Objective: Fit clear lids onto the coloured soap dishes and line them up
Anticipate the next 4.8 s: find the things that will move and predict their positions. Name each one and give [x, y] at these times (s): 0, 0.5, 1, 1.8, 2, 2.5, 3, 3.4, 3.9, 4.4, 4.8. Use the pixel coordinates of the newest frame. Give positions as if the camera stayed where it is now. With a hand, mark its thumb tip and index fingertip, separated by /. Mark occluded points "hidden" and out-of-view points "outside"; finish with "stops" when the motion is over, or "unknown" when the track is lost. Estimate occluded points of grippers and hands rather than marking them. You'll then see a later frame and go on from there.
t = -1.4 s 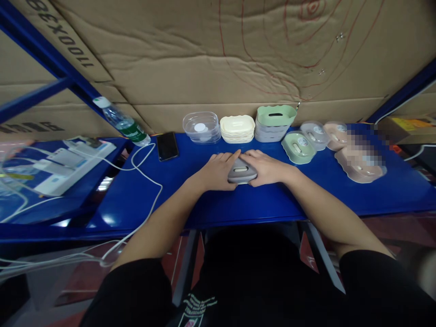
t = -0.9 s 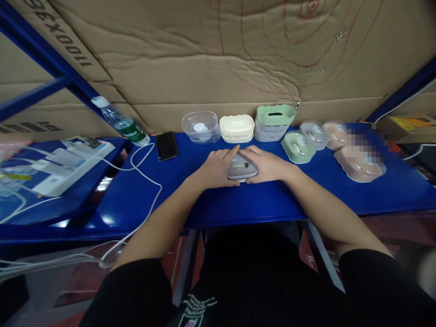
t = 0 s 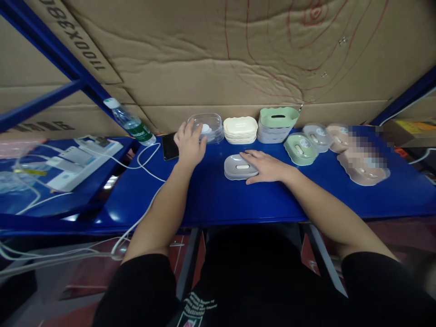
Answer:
grey soap dish: [241, 167] [241, 167] [241, 167] [242, 169] [242, 168] [243, 168] [243, 167] [248, 166] [256, 171] [320, 182] [337, 172]
clear lid with sticker: [205, 124] [206, 126] [219, 120] [241, 161] [242, 163] [243, 163] [243, 163] [248, 163] [256, 168] [321, 178] [337, 168]
left hand: [210, 138]/[206, 128] [201, 137]/[199, 133] [220, 140]/[218, 141] [233, 177]/[234, 145] [234, 181]/[237, 151] [236, 179]/[239, 150] [235, 180]/[239, 150] [237, 171]/[239, 150] [240, 177]/[244, 156] [239, 172]/[241, 158] [236, 168]/[239, 157]
right hand: [245, 185]/[238, 153] [245, 184]/[238, 153] [240, 169]/[247, 127] [248, 178]/[238, 149] [249, 179]/[237, 151] [248, 175]/[239, 150] [247, 179]/[238, 153] [245, 177]/[242, 148] [251, 175]/[242, 166] [314, 186]/[311, 167] [325, 174]/[328, 160]

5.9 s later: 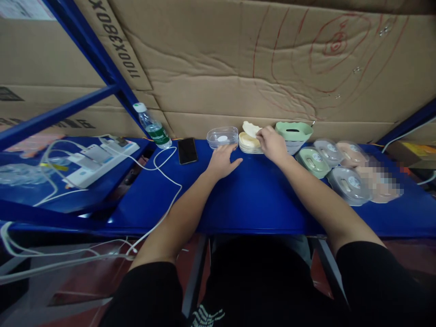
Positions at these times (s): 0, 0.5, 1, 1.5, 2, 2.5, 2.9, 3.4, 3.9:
cream soap dish tray: [253, 130] [251, 153] [264, 180] [264, 182] [275, 187] [275, 187] [275, 187] [274, 190] [269, 182]
green soap dish: [294, 132] [294, 132] [291, 131] [297, 114] [264, 150] [263, 179] [262, 180] [261, 180] [259, 177]
left hand: [240, 159]/[238, 146] [255, 171]/[238, 133] [260, 196]/[257, 160] [264, 187]/[256, 153] [255, 173]/[245, 137] [253, 196]/[257, 168] [250, 198]/[254, 167] [251, 196]/[256, 171] [246, 184]/[247, 160]
right hand: [258, 137]/[255, 138] [256, 168]/[255, 167] [291, 141]/[294, 132] [292, 137]/[292, 136] [272, 167]/[265, 165] [271, 176]/[270, 173] [269, 172]/[272, 175] [266, 170]/[270, 175] [264, 167]/[266, 171]

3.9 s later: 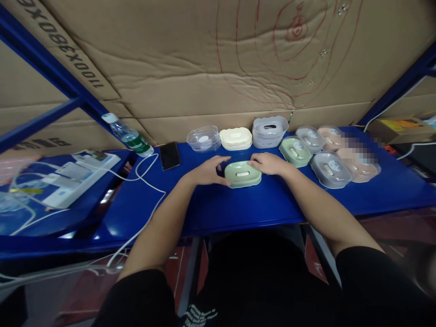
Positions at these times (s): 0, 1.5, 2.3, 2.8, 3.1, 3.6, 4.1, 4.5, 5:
green soap dish: [243, 174] [242, 175] [242, 175] [241, 174] [241, 171] [242, 167] [249, 161] [263, 158] [274, 156]
clear lid with sticker: [204, 137] [199, 127] [241, 154] [241, 170] [240, 168] [242, 164] [249, 159] [263, 154] [274, 153]
left hand: [232, 182]/[231, 158] [202, 142]/[201, 142] [234, 177]/[233, 150] [231, 190]/[232, 150] [231, 185]/[234, 156] [231, 178]/[231, 156] [231, 175]/[232, 156] [231, 173]/[232, 157] [232, 171]/[232, 158]
right hand: [248, 163]/[252, 166] [246, 163]/[250, 164] [243, 174]/[239, 134] [247, 184]/[235, 155] [246, 184]/[235, 156] [246, 182]/[240, 153] [245, 175]/[237, 152] [257, 166]/[253, 147] [259, 161]/[262, 141]

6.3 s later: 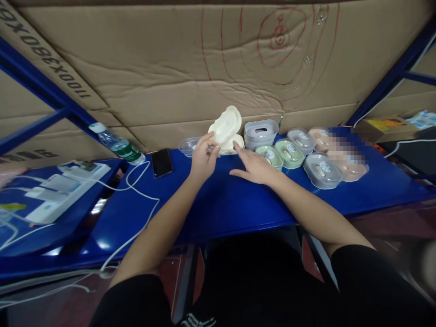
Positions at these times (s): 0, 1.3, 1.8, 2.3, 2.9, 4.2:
cream soap dish tray: [225, 126] [236, 180] [236, 184] [233, 182] [234, 182] [236, 187]
grey soap dish: [261, 130] [261, 130] [263, 130] [262, 129] [261, 127] [238, 133]
left hand: [218, 148]/[218, 148] [227, 169]/[225, 162] [237, 195]/[235, 169] [235, 193]/[233, 168] [236, 191]/[234, 169] [233, 170]/[223, 148]
right hand: [230, 171]/[230, 143] [252, 146]/[251, 136] [274, 135]/[270, 134] [270, 135]/[266, 135] [269, 139]/[267, 136] [251, 143]/[249, 134]

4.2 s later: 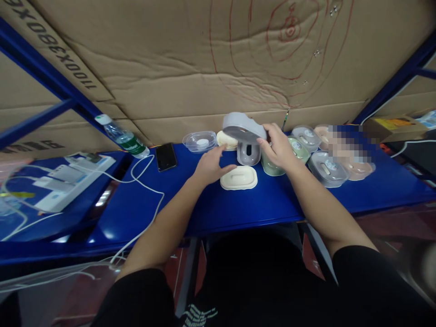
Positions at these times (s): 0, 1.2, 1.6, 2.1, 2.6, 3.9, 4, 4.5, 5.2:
grey soap dish: [244, 128] [238, 173] [239, 173] [239, 172] [239, 173] [232, 180] stops
grey soap dish: [249, 151] [250, 142] [272, 127] [265, 132] stops
clear lid with sticker: [200, 141] [200, 141] [200, 141] [200, 141] [200, 141] [199, 138] [198, 133] [233, 144] [232, 172]
left hand: [236, 166]/[227, 144] [234, 189]/[235, 161] [235, 189]/[234, 160] [235, 188]/[235, 161] [236, 192]/[238, 166] [199, 147]/[201, 145] [200, 144]/[201, 143] [234, 161]/[230, 162] [223, 184]/[232, 157]
right hand: [256, 139]/[254, 129] [256, 153]/[252, 158] [269, 135]/[264, 133] [242, 167]/[237, 149] [243, 188]/[230, 164] [237, 195]/[226, 171] [234, 190]/[226, 165] [235, 167]/[236, 127] [243, 187]/[222, 166]

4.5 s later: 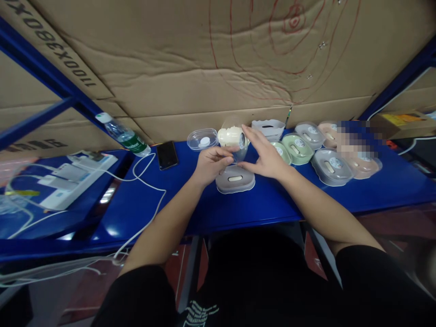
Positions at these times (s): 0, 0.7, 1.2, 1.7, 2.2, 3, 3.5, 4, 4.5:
grey soap dish: [235, 179] [235, 180] [235, 180] [235, 173] [235, 173] [236, 172] [235, 172] [235, 171] [238, 165]
clear lid with sticker: [234, 142] [234, 171] [235, 175] [235, 169] [235, 168] [236, 167] [235, 168] [235, 167] [238, 162]
left hand: [235, 159]/[231, 160] [225, 183]/[233, 155] [228, 194]/[231, 170] [227, 187]/[231, 158] [227, 186]/[231, 154] [229, 183]/[234, 156] [229, 185]/[234, 156] [228, 181]/[232, 154] [221, 162]/[221, 151]
right hand: [237, 166]/[237, 124] [245, 186]/[224, 165] [246, 189]/[226, 169] [244, 185]/[228, 163] [241, 184]/[228, 161] [242, 185]/[232, 157] [242, 186]/[232, 158] [240, 186]/[234, 155] [243, 176]/[229, 165]

